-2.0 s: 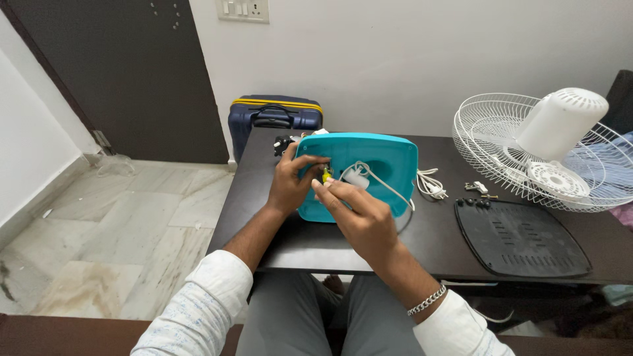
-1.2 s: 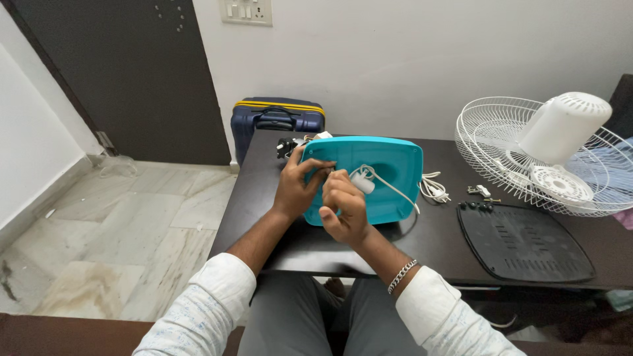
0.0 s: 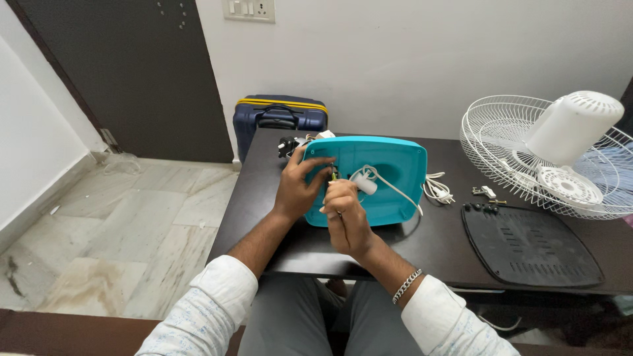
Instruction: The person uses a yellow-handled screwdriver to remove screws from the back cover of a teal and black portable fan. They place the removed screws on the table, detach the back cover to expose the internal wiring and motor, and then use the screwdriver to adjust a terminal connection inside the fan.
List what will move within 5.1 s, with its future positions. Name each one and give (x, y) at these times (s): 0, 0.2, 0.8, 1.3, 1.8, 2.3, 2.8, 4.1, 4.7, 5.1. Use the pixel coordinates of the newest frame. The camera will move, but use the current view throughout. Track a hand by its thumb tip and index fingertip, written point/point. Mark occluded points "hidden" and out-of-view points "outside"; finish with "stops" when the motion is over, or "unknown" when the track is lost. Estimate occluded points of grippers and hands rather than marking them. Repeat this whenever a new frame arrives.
right hand: (330, 207)/(328, 210) (330, 202)/(329, 206) (323, 193)/(334, 207) (313, 193)/(322, 184) (323, 198)/(315, 189) (321, 203)/(316, 192) (323, 210)/(318, 199) (333, 196)/(325, 185) (315, 212)/(318, 199) (318, 207)/(313, 202)

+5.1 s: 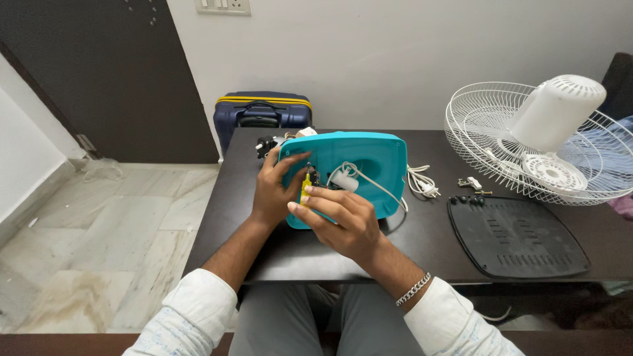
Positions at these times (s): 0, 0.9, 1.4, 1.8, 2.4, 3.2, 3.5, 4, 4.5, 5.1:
right hand: (298, 212)/(290, 208) (308, 200)/(303, 185) (308, 210)/(296, 202) (303, 212)/(299, 199) (302, 212)/(297, 196) (303, 210)/(310, 195) (303, 208)/(310, 196) (302, 206)/(308, 187) (306, 204)/(316, 184) (307, 201)/(307, 189)

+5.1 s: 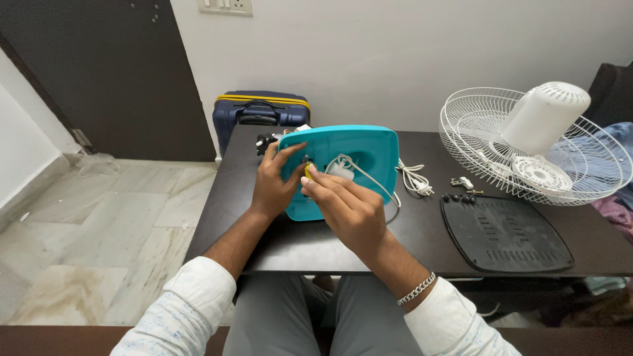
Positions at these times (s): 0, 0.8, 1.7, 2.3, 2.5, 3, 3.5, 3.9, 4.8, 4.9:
left hand: (306, 165)/(303, 144) (305, 164)/(309, 153) (307, 163)/(307, 149) (305, 163)/(309, 155) (305, 164)/(312, 155) (307, 164)/(311, 154) (307, 163)/(313, 155) (306, 163)/(311, 156) (307, 165)/(309, 155) (306, 164)/(308, 151)
right hand: (307, 191)/(307, 178) (310, 197)/(292, 184) (326, 181)/(311, 165) (312, 194)/(307, 182) (316, 194)/(307, 184) (304, 200)/(298, 186) (311, 194)/(304, 177) (310, 191)/(304, 176) (304, 199)/(307, 192) (309, 201)/(308, 192)

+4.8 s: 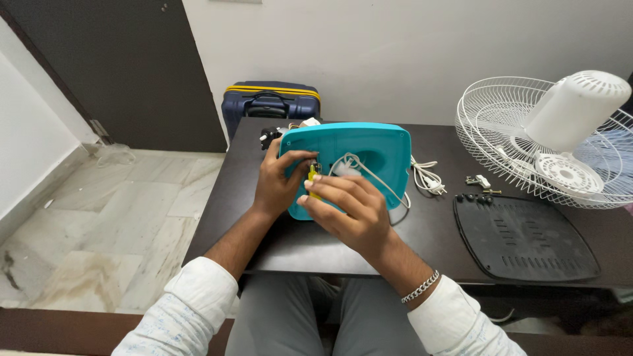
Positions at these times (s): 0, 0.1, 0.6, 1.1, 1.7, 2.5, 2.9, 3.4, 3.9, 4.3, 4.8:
yellow-handled screwdriver: (314, 179) (314, 174) (313, 173) (314, 178) (314, 180) (319, 175) (315, 168) (315, 176) (311, 165) (313, 167) (329, 173)
right hand: (303, 201)/(306, 196) (308, 204)/(307, 195) (305, 203)/(306, 185) (302, 200)/(296, 185) (301, 204)/(296, 188) (319, 193)/(309, 180) (314, 190)/(309, 180) (311, 195)/(303, 187) (307, 200)/(297, 189) (312, 192)/(309, 180) (344, 182)/(341, 174)

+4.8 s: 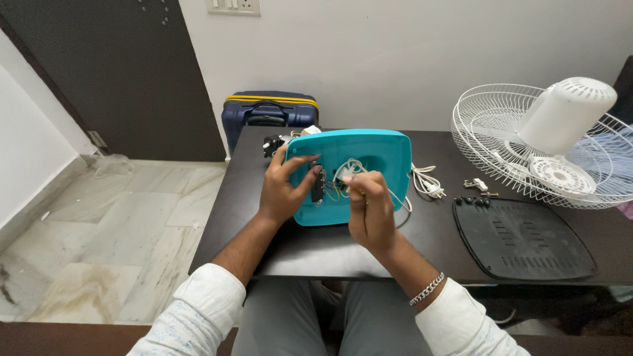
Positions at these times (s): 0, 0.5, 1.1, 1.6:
yellow-handled screwdriver: (334, 176) (347, 181) (344, 189) (357, 188)
left hand: (320, 171)/(316, 157) (316, 165)/(313, 155) (311, 164)/(308, 156) (324, 182)/(331, 174)
right hand: (349, 186)/(346, 178) (337, 181)/(337, 171) (337, 192)/(335, 184) (335, 186)/(338, 175)

